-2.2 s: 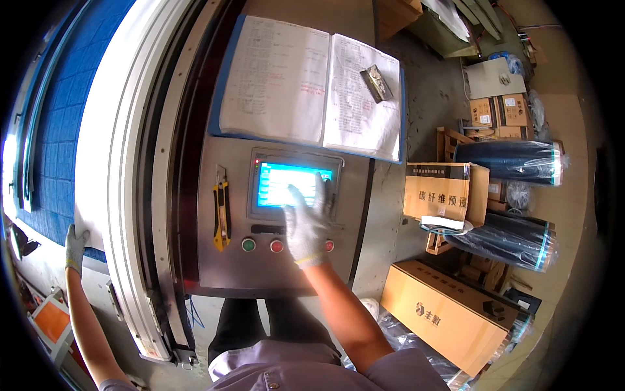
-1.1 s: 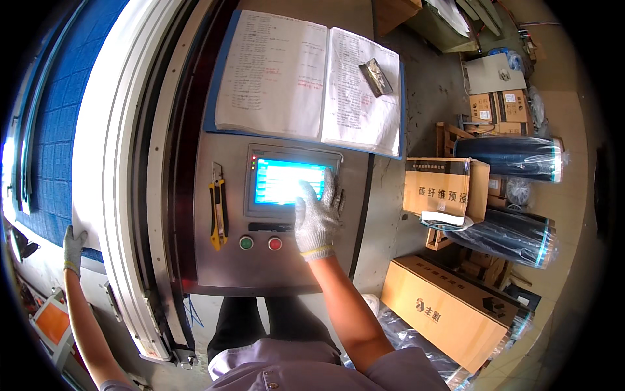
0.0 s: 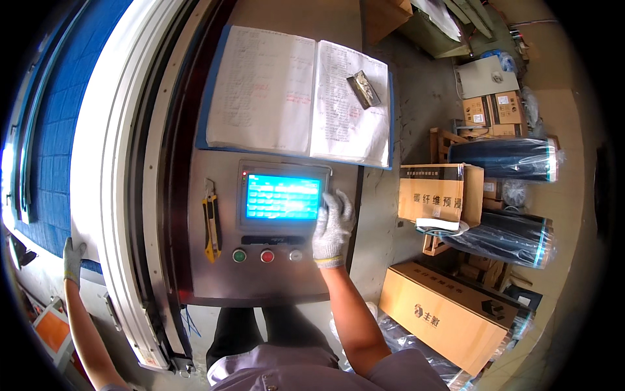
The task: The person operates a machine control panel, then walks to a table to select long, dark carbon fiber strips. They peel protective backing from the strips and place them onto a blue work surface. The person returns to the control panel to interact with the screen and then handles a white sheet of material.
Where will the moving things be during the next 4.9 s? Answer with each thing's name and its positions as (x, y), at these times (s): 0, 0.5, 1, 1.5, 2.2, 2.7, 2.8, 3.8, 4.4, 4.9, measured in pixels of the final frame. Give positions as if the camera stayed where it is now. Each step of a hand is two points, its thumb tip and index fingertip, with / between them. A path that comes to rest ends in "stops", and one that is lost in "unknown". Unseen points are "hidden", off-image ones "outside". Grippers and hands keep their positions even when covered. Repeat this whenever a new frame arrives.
long white sheet: (87, 132) (89, 128) (92, 126) (90, 122) (103, 116) (100, 139) (104, 129) (45, 188) (37, 152) (39, 200)
left hand: (83, 242)/(75, 233) (79, 242)/(74, 234) (80, 244)/(77, 235) (83, 241)/(78, 232) (89, 233)/(78, 223) (96, 263)/(96, 247) (99, 249)/(99, 230) (45, 278)/(45, 269) (28, 204)/(30, 195) (23, 250)/(24, 240)
right hand: (326, 207)/(329, 195) (341, 183)/(342, 182) (340, 187)/(341, 181) (341, 183)/(343, 178) (320, 219)/(319, 212) (226, 272)/(223, 265) (227, 269)/(226, 261) (190, 272)/(188, 258) (50, 238)/(52, 233) (44, 208)/(41, 197)

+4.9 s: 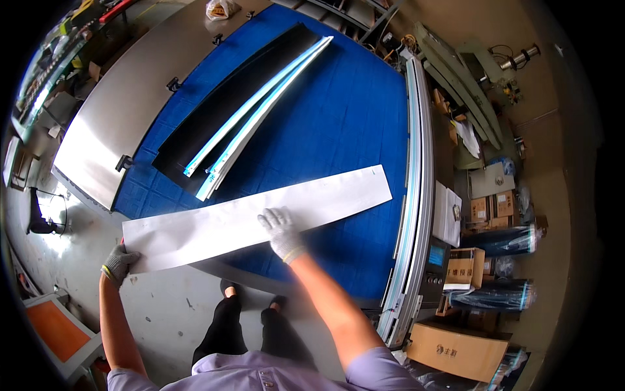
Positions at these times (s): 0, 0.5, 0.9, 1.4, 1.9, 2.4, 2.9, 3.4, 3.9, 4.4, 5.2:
long white sheet: (259, 218) (263, 224) (274, 221) (272, 226) (252, 234) (276, 230) (373, 188) (381, 197) (388, 203) stops
long metal bar: (430, 200) (430, 200) (430, 200) (430, 200) (430, 200) (430, 200) (430, 200) (430, 200) (430, 200) (430, 200) (436, 231)
left hand: (139, 255)/(138, 240) (222, 243)/(224, 237) (215, 241)/(219, 239) (221, 258)/(226, 247) (160, 271)/(159, 272) (128, 273)/(131, 264) (280, 283)/(282, 280) (331, 276)/(331, 267) (350, 271)/(347, 265) (402, 328)/(406, 322) (412, 347)/(411, 342)
right hand: (267, 229)/(261, 215) (277, 237)/(275, 233) (364, 220)/(366, 217) (301, 245)/(302, 244) (301, 240)/(304, 241) (318, 235)/(318, 230) (401, 197)/(414, 198) (351, 277)/(349, 284) (407, 310)/(410, 303) (404, 327)/(401, 324) (385, 318)/(384, 321)

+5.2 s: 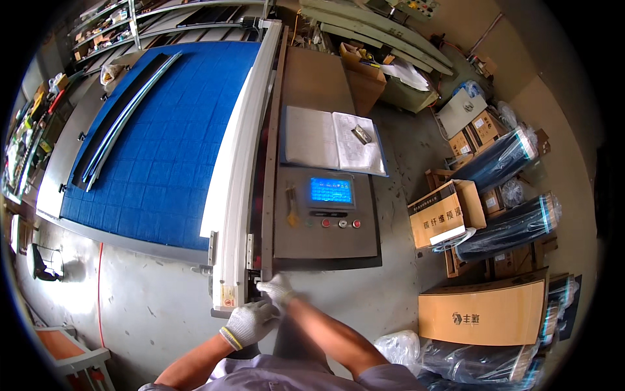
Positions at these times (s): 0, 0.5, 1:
long metal bar: (270, 152) (343, 133) (344, 134)
left hand: (276, 321)/(275, 315) (194, 241)/(196, 242) (206, 232)/(197, 233)
right hand: (255, 283)/(262, 289) (393, 257)/(392, 255) (329, 263)/(332, 248)

